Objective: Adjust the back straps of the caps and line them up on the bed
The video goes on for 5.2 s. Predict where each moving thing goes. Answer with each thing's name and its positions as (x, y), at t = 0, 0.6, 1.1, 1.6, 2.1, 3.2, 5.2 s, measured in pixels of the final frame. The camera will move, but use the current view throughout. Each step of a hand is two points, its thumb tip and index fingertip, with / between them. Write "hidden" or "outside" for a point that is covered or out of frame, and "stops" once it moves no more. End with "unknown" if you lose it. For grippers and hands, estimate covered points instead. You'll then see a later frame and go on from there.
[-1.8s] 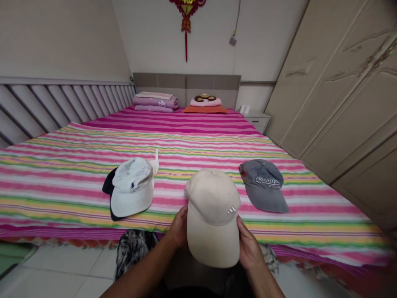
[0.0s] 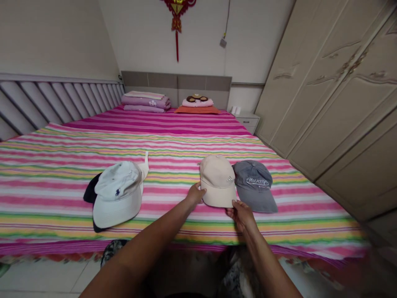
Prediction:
beige baseball cap: (218, 180) (218, 185) (211, 188) stops
bluish-white cap with polo logo: (118, 193) (118, 193) (118, 193) (118, 193) (118, 193) (182, 213) (177, 257)
left hand: (208, 189)/(204, 182) (207, 194)/(205, 187) (181, 218)/(181, 206) (126, 227)/(130, 226) (112, 223)/(111, 224) (143, 247)/(156, 230) (148, 214)/(154, 225)
right hand: (229, 198)/(234, 201) (232, 204)/(239, 205) (214, 228)/(218, 238) (187, 247)/(192, 255) (182, 250)/(188, 259) (198, 196)/(185, 199) (197, 219)/(196, 214)

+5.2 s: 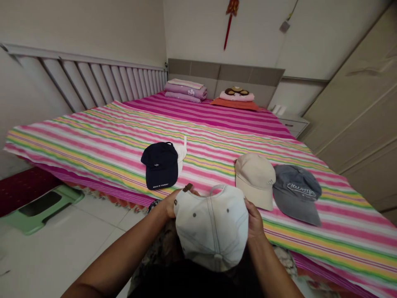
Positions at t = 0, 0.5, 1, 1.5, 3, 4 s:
bluish-white cap with polo logo: (212, 227) (211, 231) (215, 236) (210, 237) (213, 238) (215, 242)
left hand: (193, 184)/(197, 195) (196, 184)/(197, 185) (213, 193)/(214, 190) (215, 202)/(215, 192) (200, 201)/(201, 198) (222, 202)/(221, 190)
right hand: (243, 200)/(240, 196) (244, 227)/(231, 217) (254, 206)/(248, 207) (256, 210)/(252, 208) (250, 212)/(249, 211) (255, 203)/(252, 211)

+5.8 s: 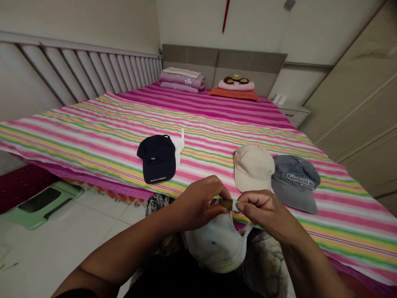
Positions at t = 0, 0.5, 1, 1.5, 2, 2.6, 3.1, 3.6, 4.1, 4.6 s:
bluish-white cap with polo logo: (216, 243) (215, 242) (214, 241) (213, 236) stops
left hand: (231, 211)/(229, 203) (227, 209)/(227, 202) (229, 211)/(227, 201) (227, 203)/(228, 193) (222, 205)/(223, 193) (219, 202)/(217, 185) (219, 200)/(216, 182) (222, 199)/(218, 179) (225, 204)/(223, 192) (217, 196)/(219, 201)
right hand: (235, 205)/(241, 217) (233, 204)/(240, 215) (233, 201)/(239, 215) (228, 198)/(231, 211) (224, 202)/(227, 212) (227, 199)/(227, 210) (226, 201)/(227, 212) (222, 196)/(225, 205) (225, 195)/(229, 202) (225, 199)/(232, 204)

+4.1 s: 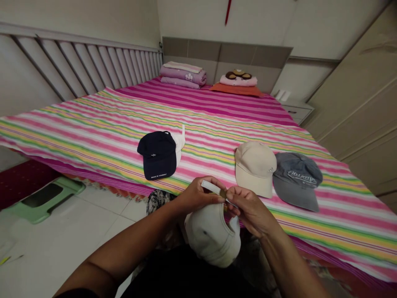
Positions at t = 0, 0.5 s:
left hand: (226, 201)/(224, 189) (218, 193)/(220, 198)

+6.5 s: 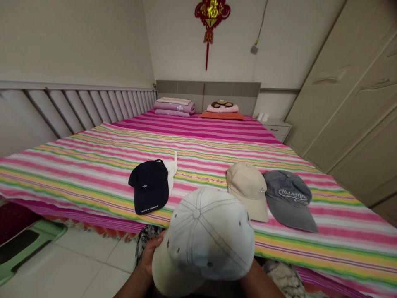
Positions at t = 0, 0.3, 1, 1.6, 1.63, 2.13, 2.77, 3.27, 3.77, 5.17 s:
bluish-white cap with polo logo: (205, 238) (203, 210) (212, 173) (213, 179) (213, 179) (212, 183) (204, 185) (205, 183) (198, 183) (198, 183)
dark navy baseball cap: (150, 186) (150, 186) (150, 186) (150, 186) (150, 186) (150, 186) (150, 186) (150, 186) (150, 186) (211, 234)
left hand: (164, 240)/(169, 233) (169, 224)/(173, 214) (198, 185)/(198, 180) (200, 193)/(201, 188) (201, 193)/(201, 189) (203, 198)/(202, 197) (200, 204)/(193, 199) (201, 208)/(196, 202) (150, 211)/(152, 212) (179, 218)/(185, 222)

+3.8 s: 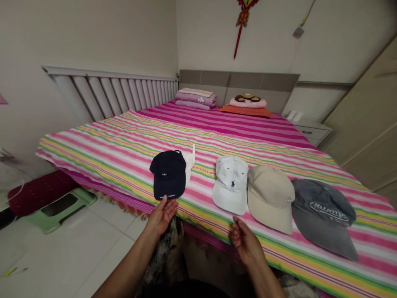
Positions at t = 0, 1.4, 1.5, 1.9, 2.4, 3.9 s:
dark navy baseball cap: (169, 174) (228, 233) (231, 232) (237, 246) (233, 253) (219, 271)
left hand: (168, 198)/(169, 200) (196, 211)/(201, 215) (196, 199)/(204, 207) (203, 207)/(210, 208) (212, 213)/(218, 211) (228, 226)/(226, 223)
right hand: (236, 219)/(236, 217) (262, 216)/(254, 205) (267, 220)/(260, 207) (287, 238)/(269, 227) (276, 248)/(276, 245) (231, 229)/(232, 230)

